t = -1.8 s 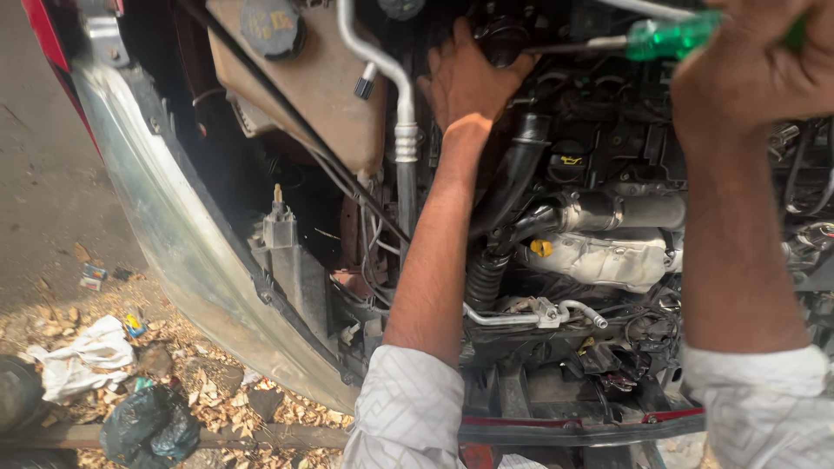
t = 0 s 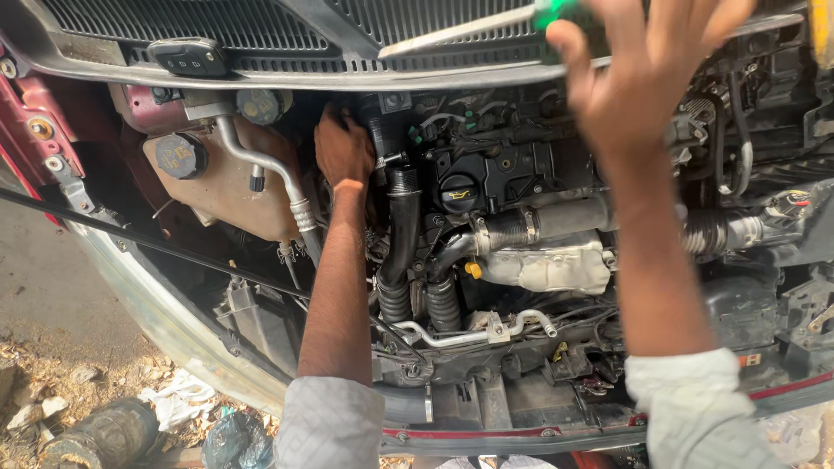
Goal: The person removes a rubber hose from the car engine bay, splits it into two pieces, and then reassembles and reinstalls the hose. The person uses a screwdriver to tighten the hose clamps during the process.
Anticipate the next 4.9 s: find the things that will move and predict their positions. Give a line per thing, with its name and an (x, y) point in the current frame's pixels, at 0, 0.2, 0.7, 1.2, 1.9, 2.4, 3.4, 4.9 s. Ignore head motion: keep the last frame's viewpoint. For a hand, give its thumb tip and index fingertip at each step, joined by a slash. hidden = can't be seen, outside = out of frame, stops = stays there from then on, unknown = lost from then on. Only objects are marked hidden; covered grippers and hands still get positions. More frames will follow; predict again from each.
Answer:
green-handled screwdriver: (528, 14) (517, 56) (517, 56) (517, 56) hidden hidden hidden hidden
black plastic pipe with clamp: (387, 133) (391, 137) (367, 137) (401, 134) (399, 142) hidden hidden (399, 157)
left hand: (347, 111)/(343, 107) (348, 111)/(335, 102) (327, 126)/(326, 120) (141, 212)/(29, 213) (168, 203)/(49, 203) (155, 200)/(27, 199) (44, 116)/outside outside
right hand: (560, 38)/(595, 6) (448, 140)/(455, 129) (328, 118)/(390, 95) (359, 122)/(398, 107) (365, 122)/(400, 109) (371, 118)/(411, 112) (371, 105)/(421, 77) (347, 135)/(398, 112)

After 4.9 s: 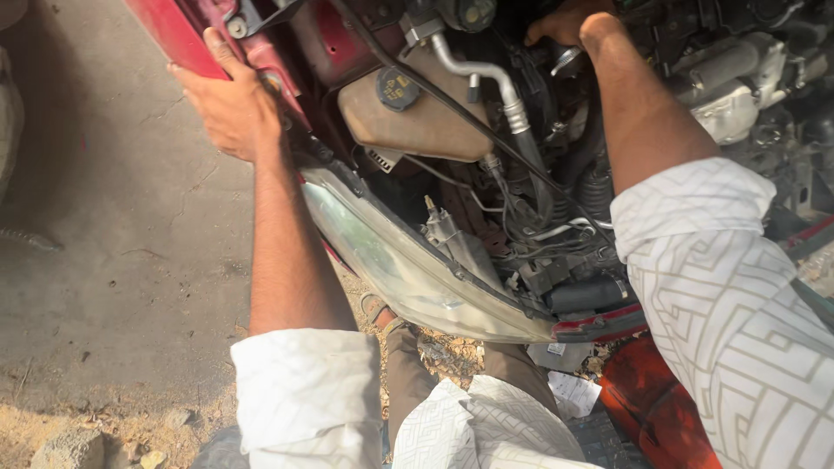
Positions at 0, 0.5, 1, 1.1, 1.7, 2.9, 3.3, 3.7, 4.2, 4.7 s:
black plastic pipe with clamp: (568, 50) (569, 74) (570, 106) (600, 107) (660, 156) (618, 279) (648, 377) (751, 409) outside outside
curved rubber hose with clamp: (586, 296) (586, 296) (586, 296) (586, 296) (586, 296) (586, 296) (586, 296) (592, 291) (695, 366) outside
left hand: (209, 25)/(160, 62) (221, 30)/(156, 52) (215, 8)/(144, 41) (211, 8)/(147, 41) (195, 34)/(167, 67) unknown

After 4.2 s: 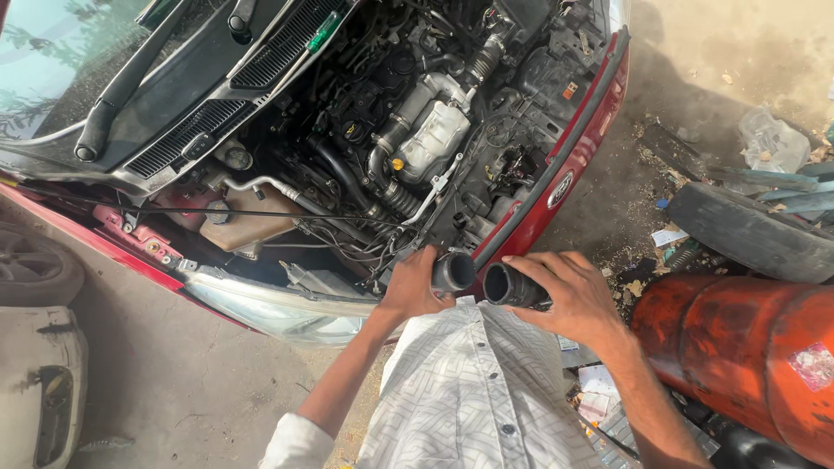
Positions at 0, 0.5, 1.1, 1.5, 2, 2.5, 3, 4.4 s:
black plastic pipe with clamp: (519, 287) (510, 273) (499, 263) (514, 257) (513, 264) (517, 256) (548, 238) (576, 265)
curved rubber hose with clamp: (451, 274) (447, 279) (433, 270) (441, 269) (442, 277) (413, 254) (361, 237) (401, 251)
left hand: (450, 293)/(437, 257) (439, 301)/(457, 250) (452, 293)/(437, 236) (458, 294)/(444, 238) (460, 296)/(447, 250) (442, 283)/(427, 235) (284, 236)/(345, 204) (326, 249)/(379, 199)
right hand: (509, 311)/(509, 259) (513, 305)/(485, 243) (499, 305)/(479, 239) (503, 299)/(487, 231) (504, 304)/(491, 236) (508, 296)/(500, 228) (597, 262)/(551, 203) (564, 312)/(586, 218)

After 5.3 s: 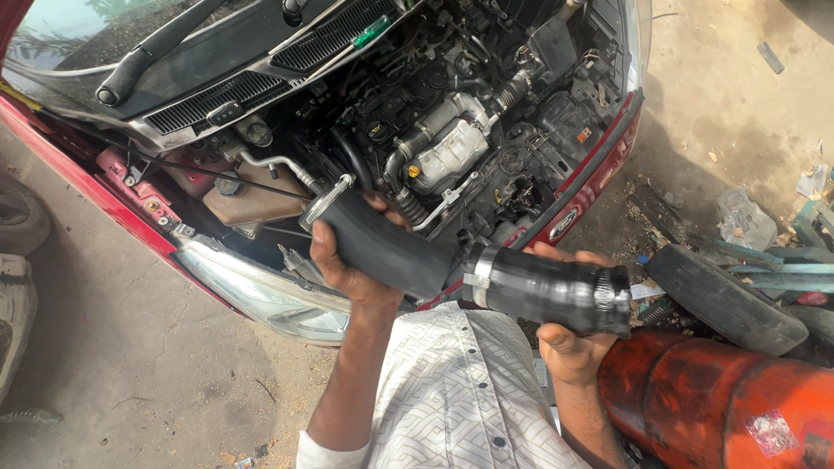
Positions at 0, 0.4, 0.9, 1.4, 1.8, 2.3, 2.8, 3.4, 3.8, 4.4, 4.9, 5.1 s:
black plastic pipe with clamp: (550, 288) (525, 291) (540, 263) (532, 261) (534, 266) (507, 270) (475, 265) (467, 279) (466, 282) (459, 276) (452, 286) (448, 286)
curved rubber hose with clamp: (382, 245) (388, 308) (429, 312) (444, 306) (457, 308) (445, 308) (434, 296) (433, 287) (429, 276) (440, 294) (429, 295) (427, 295)
left hand: (314, 233)/(369, 206) (336, 281)/(409, 259) (378, 282)/(457, 295) (408, 274)/(477, 275) (436, 275)/(481, 268) (422, 279)/(466, 282) (404, 256)/(445, 274) (457, 310)/(441, 272) (446, 291)/(436, 265) (434, 259)/(447, 274) (420, 260)/(433, 278) (419, 259)/(432, 277)
right hand: (546, 331)/(582, 256) (496, 324)/(549, 260) (590, 252)/(541, 231) (578, 242)/(511, 237) (578, 246)/(534, 230) (539, 242)/(508, 244) (483, 273)/(486, 248) (461, 289)/(465, 270) (463, 279)/(474, 271) (459, 277)/(471, 278) (461, 278)/(460, 276) (452, 285)/(456, 278)

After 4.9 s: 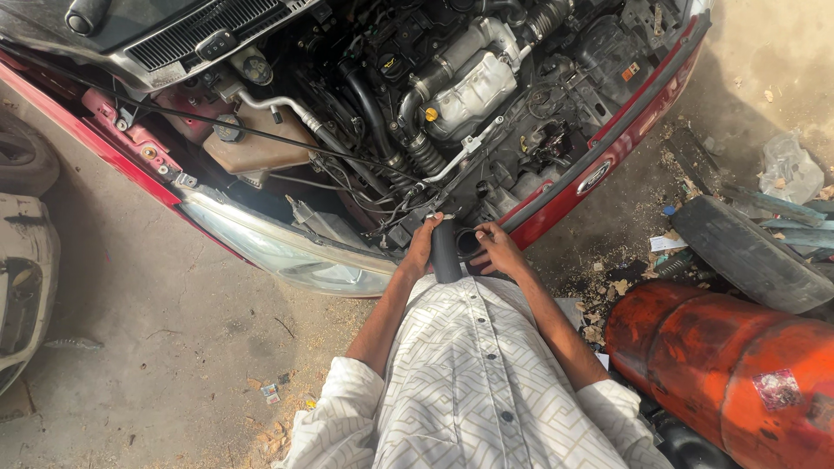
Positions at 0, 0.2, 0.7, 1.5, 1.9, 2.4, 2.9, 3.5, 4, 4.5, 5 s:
black plastic pipe with clamp: (469, 240) (465, 240) (450, 238) (465, 246) (472, 246) (441, 245) (448, 242) (452, 245) (456, 253) (440, 255) (453, 244)
curved rubber hose with clamp: (444, 250) (443, 250) (434, 258) (438, 260) (444, 258) (429, 276) (422, 276) (430, 278) (432, 279) (427, 286) (435, 274)
left hand: (437, 214)/(449, 232) (436, 212)/(448, 231) (421, 221)/(435, 235) (416, 228)/(449, 236) (425, 224)/(458, 234) (401, 246)/(434, 253) (396, 248)/(426, 253) (447, 274)/(434, 258) (445, 275)/(442, 264) (438, 282)/(433, 273) (443, 272)/(438, 260)
right hand: (479, 233)/(478, 230) (469, 239)/(473, 232) (452, 253)/(458, 242) (477, 247)/(475, 236) (475, 259)/(477, 235) (449, 277)/(459, 244) (446, 269)/(470, 247) (460, 255)/(464, 264) (450, 269)/(471, 240) (437, 283)/(454, 256) (453, 263)/(469, 257)

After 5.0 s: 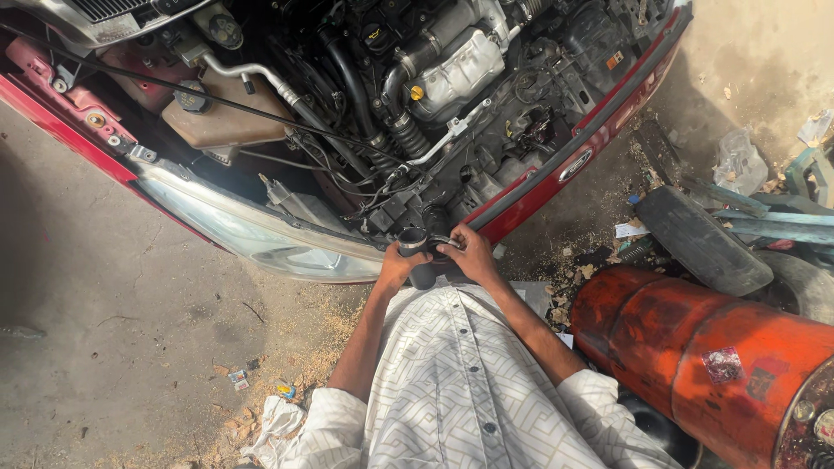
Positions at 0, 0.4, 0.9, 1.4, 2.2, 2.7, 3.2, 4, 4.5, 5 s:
black plastic pipe with clamp: (438, 228) (444, 226) (459, 221) (464, 253) (479, 277) (489, 261) (490, 261) (456, 332) (432, 326) (521, 271)
curved rubber hose with clamp: (418, 258) (428, 253) (445, 258) (446, 252) (449, 271) (456, 267) (452, 273) (384, 387) (388, 384) (360, 290)
left hand: (427, 257)/(421, 245) (440, 252)/(433, 238) (459, 262)/(452, 244) (466, 248)/(444, 195) (458, 251)/(485, 252) (461, 240)/(473, 241) (462, 252)/(475, 241) (446, 365)/(453, 357) (439, 369)/(452, 340) (378, 304)/(374, 256)
right hand: (437, 247)/(453, 242) (454, 236)/(463, 228) (474, 244)/(479, 234) (462, 255)/(468, 248) (501, 268)/(498, 262) (504, 244)/(501, 238) (508, 234)/(504, 230) (480, 407)/(454, 380) (474, 371)/(472, 337) (548, 265)/(554, 243)

